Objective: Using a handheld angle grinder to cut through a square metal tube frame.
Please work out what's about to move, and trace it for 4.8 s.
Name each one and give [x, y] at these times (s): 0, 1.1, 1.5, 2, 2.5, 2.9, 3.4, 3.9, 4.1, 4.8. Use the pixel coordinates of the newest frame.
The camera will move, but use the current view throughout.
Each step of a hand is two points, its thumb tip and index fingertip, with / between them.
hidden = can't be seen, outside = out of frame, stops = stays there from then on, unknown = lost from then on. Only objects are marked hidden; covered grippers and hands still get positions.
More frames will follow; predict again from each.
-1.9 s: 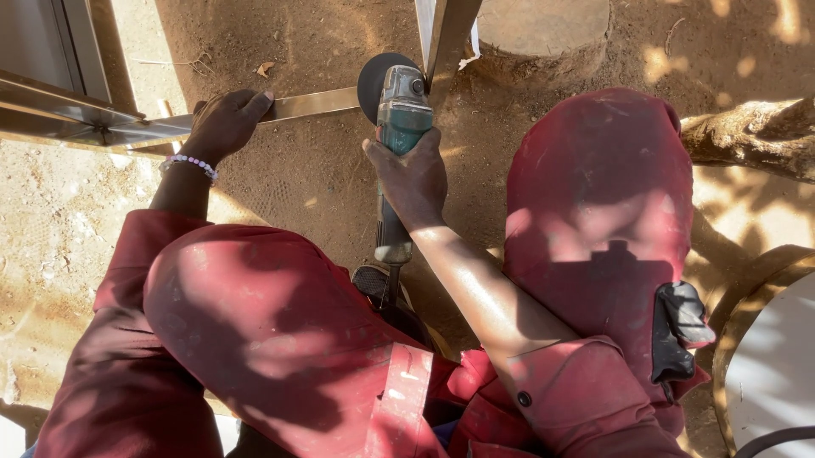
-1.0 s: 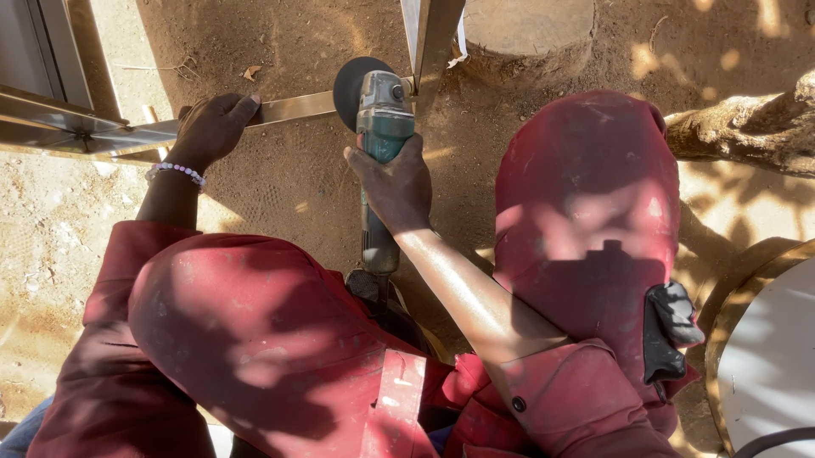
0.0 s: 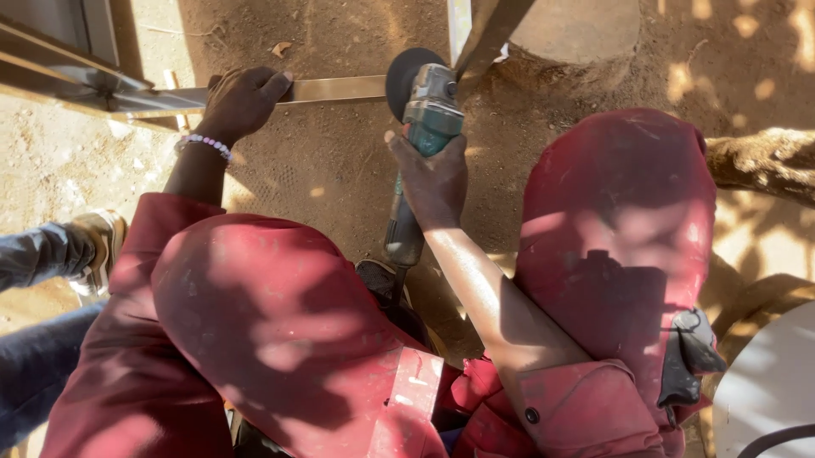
teal angle grinder: [425, 142] [342, 98] [248, 138] [210, 133] [185, 126] [179, 126] [173, 129] [173, 127] [170, 128] [198, 154]
left hand: [289, 71]/[288, 101] [268, 94]/[279, 82] [294, 188]/[322, 163] [270, 176]/[304, 161] [247, 161]/[280, 157] [243, 160]/[272, 153] [231, 162]/[267, 155] [236, 163]/[264, 168] [233, 163]/[266, 155] [271, 185]/[304, 211]
right hand: [390, 133]/[427, 133] [304, 113]/[332, 74] [203, 169]/[226, 139] [169, 167]/[200, 125] [149, 160]/[180, 122] [140, 158]/[165, 126] [136, 161]/[165, 125] [133, 159]/[159, 125] [132, 160]/[156, 128] [163, 191]/[185, 144]

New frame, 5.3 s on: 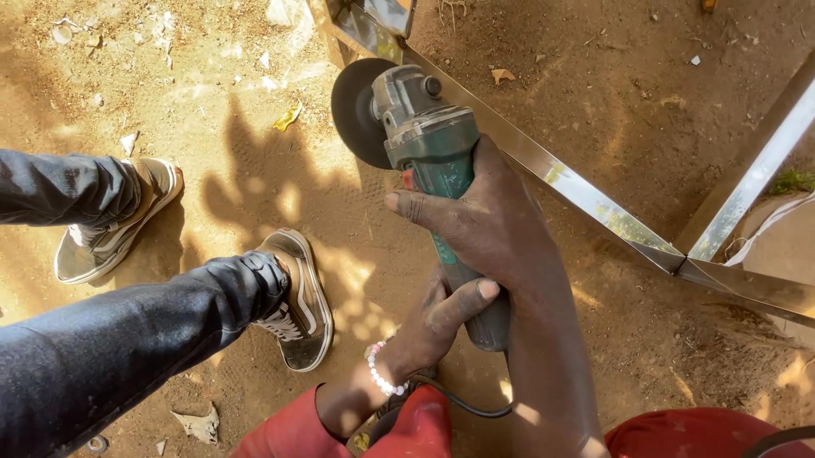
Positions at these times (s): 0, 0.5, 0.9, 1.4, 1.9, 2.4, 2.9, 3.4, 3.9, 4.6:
teal angle grinder: [447, 181] [465, 177] [424, 156] [506, 217] [511, 222] [530, 206] [560, 204] [550, 198] [529, 188] [586, 141]
left hand: [495, 282]/[507, 273] [515, 293]/[525, 260] [504, 273]/[514, 259] [555, 334]/[554, 313] [567, 336]/[553, 299] [572, 332]/[548, 291] [565, 343]/[535, 262] [551, 328]/[522, 253] [530, 316]/[511, 253] [540, 300]/[516, 247]
right hand: [393, 201]/[421, 152] [419, 191]/[464, 151] [394, 184]/[438, 136] [459, 237]/[477, 175] [464, 239]/[477, 186] [478, 208]/[498, 174] [515, 215]/[535, 172] [538, 221]/[541, 172] [509, 206]/[514, 176] [572, 145]/[593, 117]

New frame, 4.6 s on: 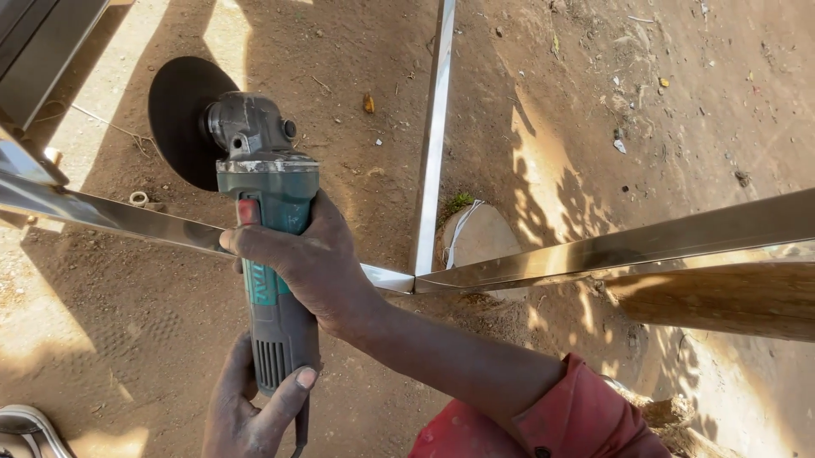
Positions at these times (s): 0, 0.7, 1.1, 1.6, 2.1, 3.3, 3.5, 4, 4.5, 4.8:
teal angle grinder: [273, 225] [287, 222] [277, 228] [244, 209] [235, 220] [218, 219] [216, 215] [214, 217] stops
left hand: [308, 369]/[282, 330] [318, 372]/[297, 330] [314, 378]/[299, 331] [286, 386]/[283, 336] [302, 384]/[308, 336] [305, 368]/[311, 335] [302, 367]/[309, 335] [299, 361]/[305, 331] [293, 360]/[293, 323] [291, 361]/[294, 336]
right hand: [227, 237]/[249, 209] [236, 233]/[255, 210] [225, 237]/[244, 213] [179, 213]/[194, 203] [186, 224]/[193, 218] [167, 208]/[179, 215] [165, 203]/[173, 209] [160, 205]/[173, 209] [156, 206]/[168, 211] [152, 207]/[166, 212]

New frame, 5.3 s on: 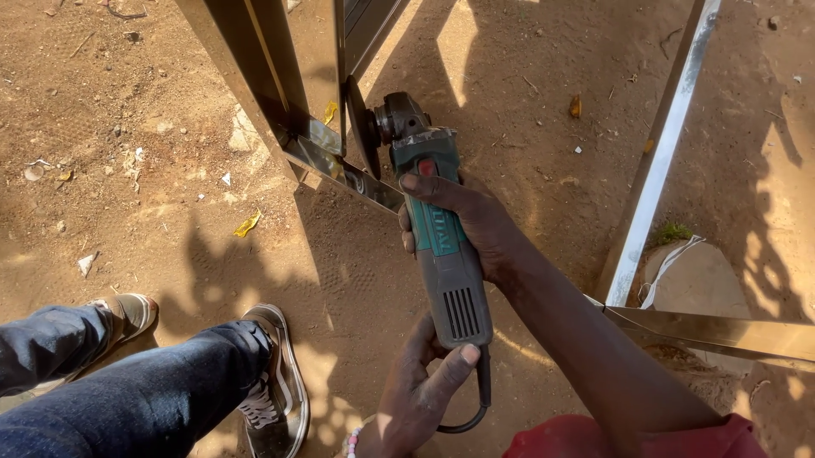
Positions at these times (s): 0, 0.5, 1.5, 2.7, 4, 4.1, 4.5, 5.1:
teal angle grinder: [436, 201] [433, 202] [470, 199] [574, 434] [604, 444] [613, 444] [624, 421] [607, 402]
shiny square metal tube frame: [391, 201] [391, 201] [391, 201] [444, 239] [449, 235] [447, 234] stops
left hand: [472, 346]/[470, 309] [466, 348]/[468, 323] [466, 356]/[476, 329] [503, 231]/[477, 240] [490, 221]/[468, 248] [490, 220]/[468, 244] [475, 217]/[456, 242] [470, 223]/[455, 242]
right hand: [406, 183]/[407, 190] [404, 185]/[400, 193] [445, 185]/[440, 179] [547, 451]/[564, 411] [587, 443]/[588, 409] [601, 438]/[589, 411] [619, 411]/[602, 396] [603, 394]/[587, 379]

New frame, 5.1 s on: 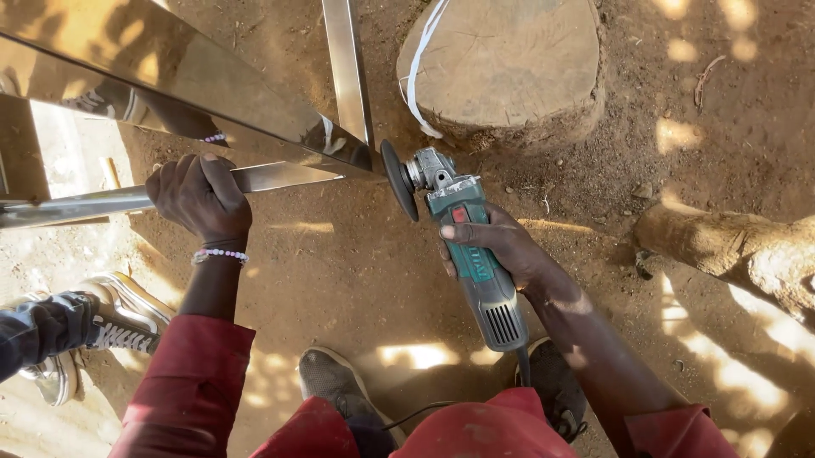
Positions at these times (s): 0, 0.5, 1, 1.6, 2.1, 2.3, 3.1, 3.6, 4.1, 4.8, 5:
teal angle grinder: [467, 235] [461, 234] [467, 240] [461, 238] [460, 233] [459, 235] [458, 234] [457, 235] [454, 235] [473, 257] [474, 259]
right hand: [446, 234]/[445, 223] [438, 230]/[436, 224] [444, 236]/[441, 231] [439, 230]/[439, 228] [438, 224]/[439, 223] [435, 227]/[436, 224] [433, 227]/[433, 225] [432, 227]/[433, 219] [433, 228]/[432, 220] [452, 247]/[444, 243] [458, 251]/[444, 248]

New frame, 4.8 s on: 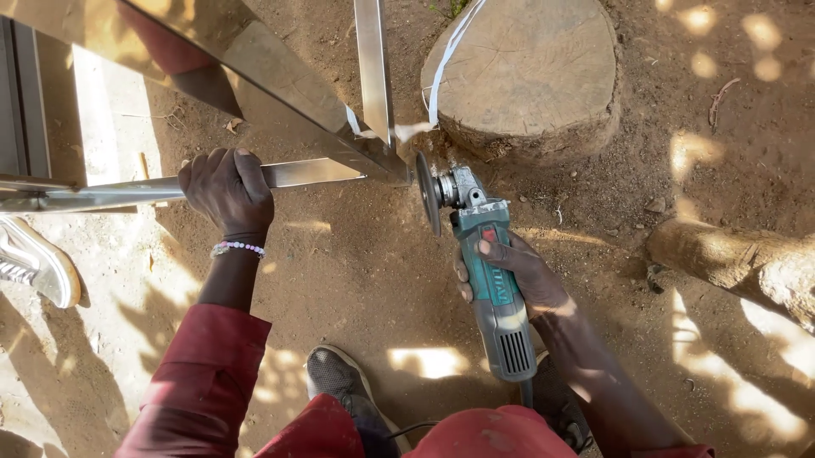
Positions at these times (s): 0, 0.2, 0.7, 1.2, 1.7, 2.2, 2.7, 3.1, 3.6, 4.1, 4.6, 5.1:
teal angle grinder: [489, 257] [490, 259] [487, 261] [491, 271] [489, 275] [493, 278] [487, 281] [486, 279] [485, 286] [475, 266] stops
right hand: [468, 245]/[460, 242] [475, 249]/[461, 247] [463, 264]/[463, 241] [467, 269]/[465, 258] [466, 271]/[462, 264] [468, 275]/[462, 269] [461, 278]/[456, 269] [464, 277]/[457, 267] [463, 284]/[455, 270] [457, 255]/[451, 247] [439, 272]/[456, 255] [443, 266]/[457, 249]

